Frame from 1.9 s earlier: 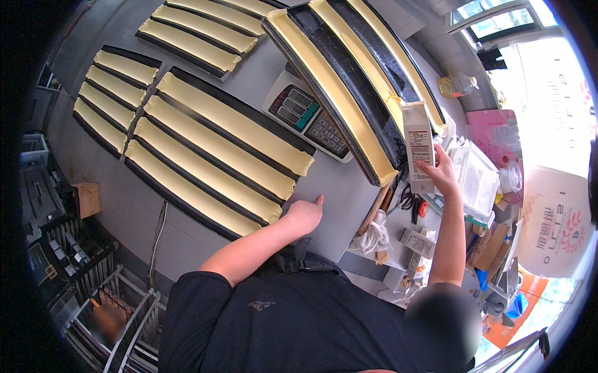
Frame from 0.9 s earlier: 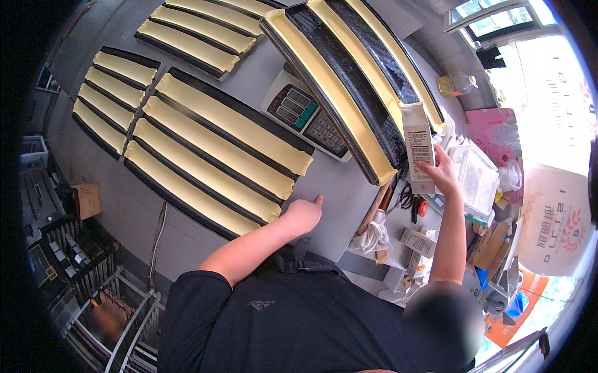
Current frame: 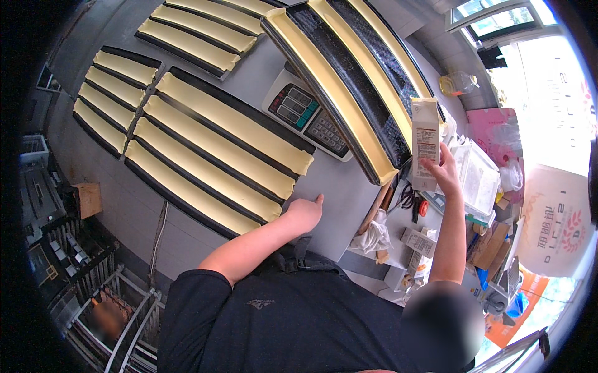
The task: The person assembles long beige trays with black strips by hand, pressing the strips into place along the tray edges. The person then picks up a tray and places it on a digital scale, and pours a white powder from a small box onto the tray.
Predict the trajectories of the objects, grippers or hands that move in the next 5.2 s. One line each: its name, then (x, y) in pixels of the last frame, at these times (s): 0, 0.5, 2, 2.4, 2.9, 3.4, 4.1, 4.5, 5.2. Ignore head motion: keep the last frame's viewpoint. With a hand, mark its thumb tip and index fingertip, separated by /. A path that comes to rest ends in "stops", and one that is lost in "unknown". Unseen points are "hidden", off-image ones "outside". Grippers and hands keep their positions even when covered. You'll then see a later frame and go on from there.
white open-top carton: (426, 144) (420, 149) (443, 129) (441, 131) (440, 131) (439, 129) (437, 123) stops
right hand: (421, 160)/(427, 144) (418, 165)/(425, 148) (438, 144)/(442, 137) (437, 140)/(442, 133) (438, 139)/(443, 134) (438, 137)/(442, 133) (436, 131)/(441, 126) stops

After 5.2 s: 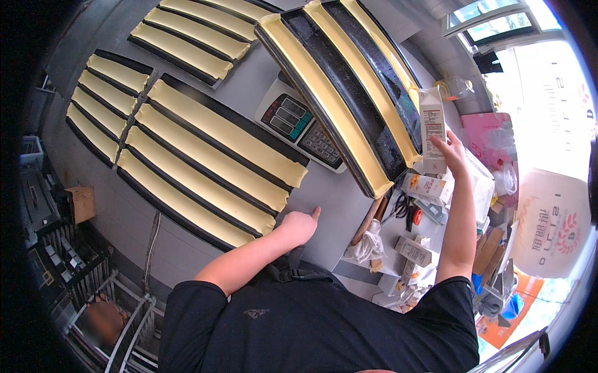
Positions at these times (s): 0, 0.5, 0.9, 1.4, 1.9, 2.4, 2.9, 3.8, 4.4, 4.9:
white open-top carton: (433, 130) (436, 128) (434, 131) (434, 131) (436, 126) (447, 126) (426, 214) (411, 237) (417, 242) (417, 242)
left hand: (306, 225)/(316, 206) (307, 224)/(315, 206) (307, 224)/(315, 206) (307, 223)/(316, 206) (306, 225)/(316, 206) (306, 224)/(316, 206) (308, 230)/(315, 207) (264, 58)/(264, 62) (260, 51)/(268, 54) (257, 51)/(265, 52)
right hand: (431, 137)/(436, 133) (434, 137)/(437, 131) (433, 139)/(437, 133) (432, 139)/(437, 134) (435, 134)/(437, 130) (442, 136)/(447, 129) (410, 215)/(420, 212) (389, 237)/(396, 240) (387, 180)/(379, 178) (386, 181)/(376, 171)

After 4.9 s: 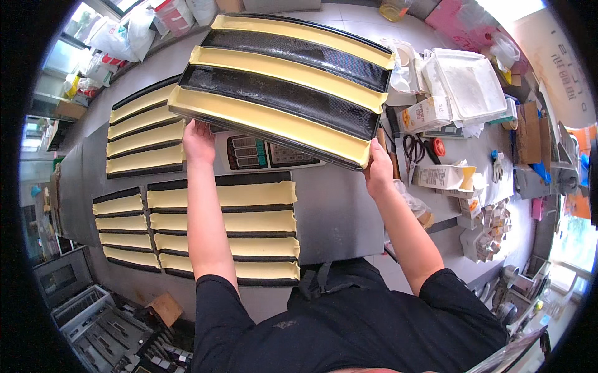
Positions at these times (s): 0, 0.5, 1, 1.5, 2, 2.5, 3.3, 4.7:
black tray with three beige strips: (288, 82) (288, 82) (284, 82) (281, 81) (235, 104) (156, 214) (95, 263) (67, 236)
left hand: (192, 120)/(199, 115) (193, 120)/(200, 114) (194, 114)/(198, 106) (198, 115)/(199, 105) (166, 153)/(167, 143) (132, 231)/(132, 221) (112, 274)/(110, 267) (85, 247)/(85, 244)
right hand: (375, 139)/(362, 136) (379, 98)/(377, 103) (381, 117)/(371, 108) (377, 128)/(371, 106) (368, 141)/(357, 111) (278, 226)/(265, 192) (144, 242)/(141, 219) (100, 226)/(102, 220)

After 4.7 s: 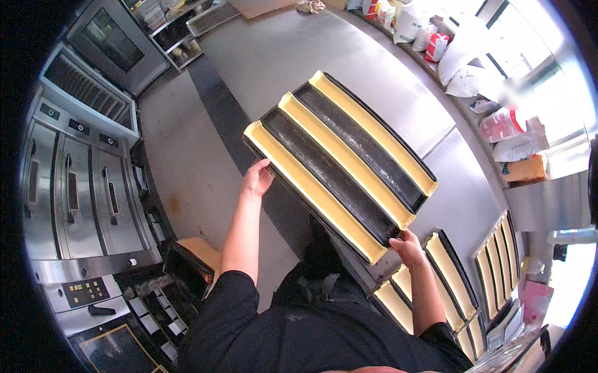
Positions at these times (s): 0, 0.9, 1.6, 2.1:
black tray with three beige strips: (343, 162) (354, 123) (351, 169) (351, 169)
left hand: (267, 161)/(269, 152) (253, 129)/(255, 134) (256, 136)/(259, 142) (347, 294)/(346, 290)
right hand: (390, 239)/(390, 231) (352, 207)/(355, 203) (333, 227)/(339, 221) (324, 366)/(315, 367)

